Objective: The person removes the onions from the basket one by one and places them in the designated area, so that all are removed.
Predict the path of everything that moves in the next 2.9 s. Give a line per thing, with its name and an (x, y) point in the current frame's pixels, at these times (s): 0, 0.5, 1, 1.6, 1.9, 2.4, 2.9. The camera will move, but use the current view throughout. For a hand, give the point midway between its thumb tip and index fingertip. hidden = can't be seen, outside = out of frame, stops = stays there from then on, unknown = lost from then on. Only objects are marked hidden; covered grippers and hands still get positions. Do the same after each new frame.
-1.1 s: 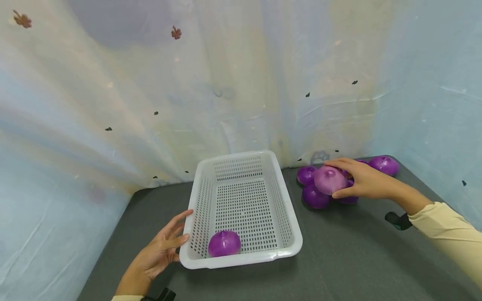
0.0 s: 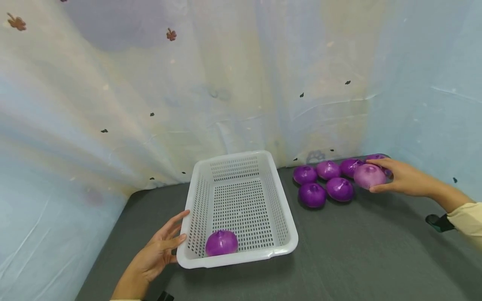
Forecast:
light pinkish-purple onion: (369, 176) (370, 185) (366, 187) (367, 187) (366, 186) (367, 187) (370, 192)
right hand: (367, 177) (368, 185) (366, 187) (367, 187) (366, 187) (366, 186) (327, 174)

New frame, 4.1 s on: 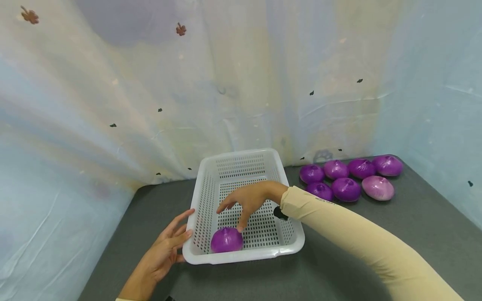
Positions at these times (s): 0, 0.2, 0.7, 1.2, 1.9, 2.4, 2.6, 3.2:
dark purple onion: (227, 241) (227, 241) (226, 240) (228, 230) (231, 233) (230, 235) (227, 233) (247, 214)
right hand: (223, 224) (224, 229) (222, 238) (223, 232) (227, 234) (225, 237) (222, 234) (243, 214)

